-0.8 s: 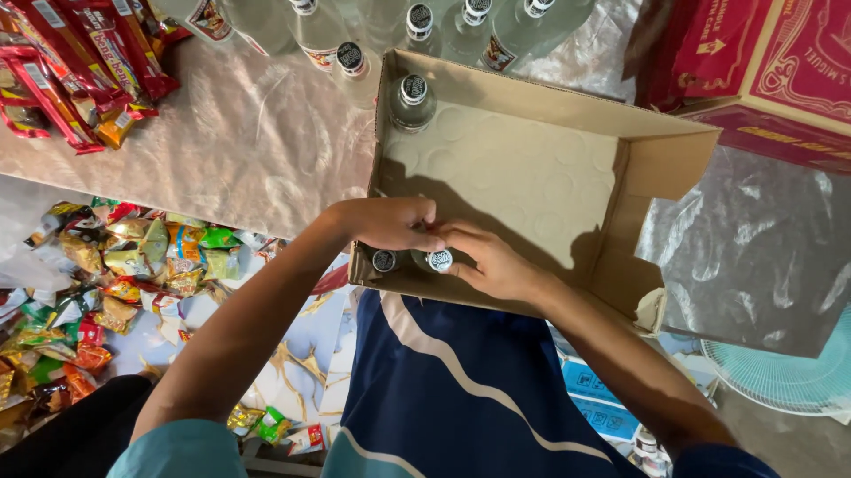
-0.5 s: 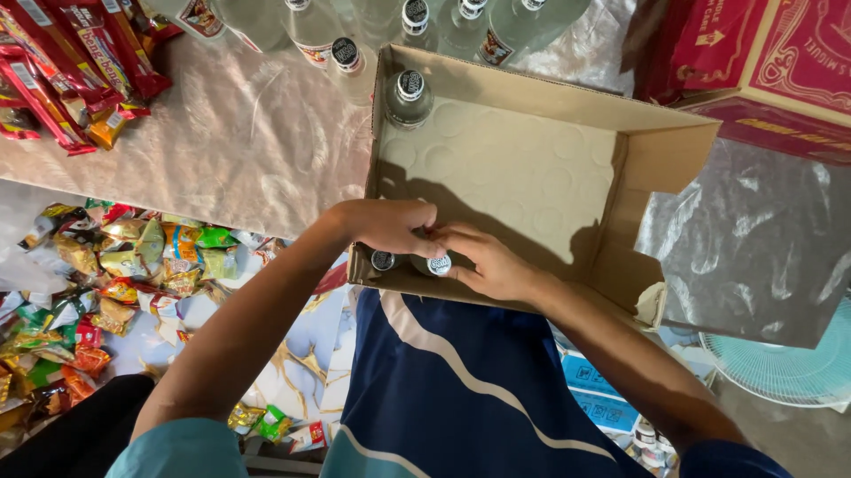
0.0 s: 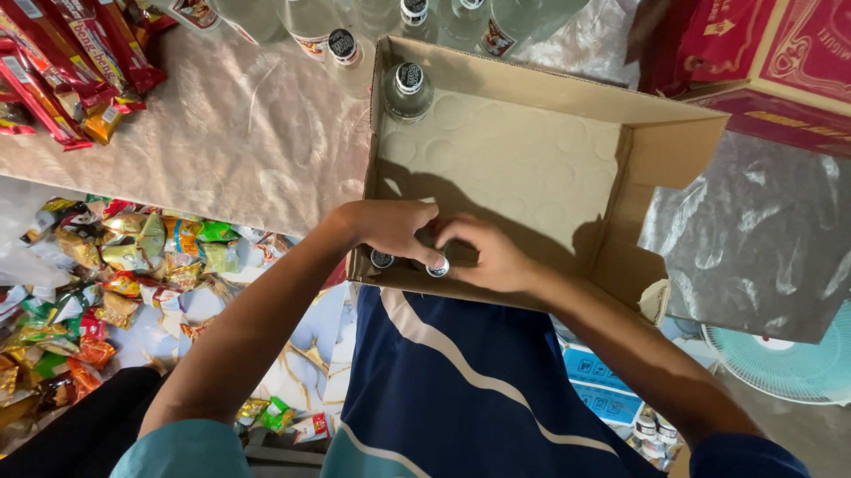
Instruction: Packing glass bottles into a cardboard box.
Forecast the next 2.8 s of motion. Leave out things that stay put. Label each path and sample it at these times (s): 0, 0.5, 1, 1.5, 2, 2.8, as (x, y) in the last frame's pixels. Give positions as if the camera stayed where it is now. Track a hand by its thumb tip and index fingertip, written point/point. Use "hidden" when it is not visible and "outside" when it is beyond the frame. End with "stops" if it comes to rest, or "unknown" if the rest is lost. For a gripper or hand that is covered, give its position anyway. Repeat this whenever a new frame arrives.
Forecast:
left hand: (440, 270)/(422, 234) (437, 270)/(439, 234) (437, 275)/(439, 242) (440, 275)/(444, 242) (456, 212)/(408, 249) (562, 177)/(548, 127)
right hand: (445, 272)/(438, 249) (446, 237)/(438, 231) (446, 239)/(439, 235) (451, 238)/(442, 235) (452, 229)/(445, 226) (543, 167)/(537, 130)

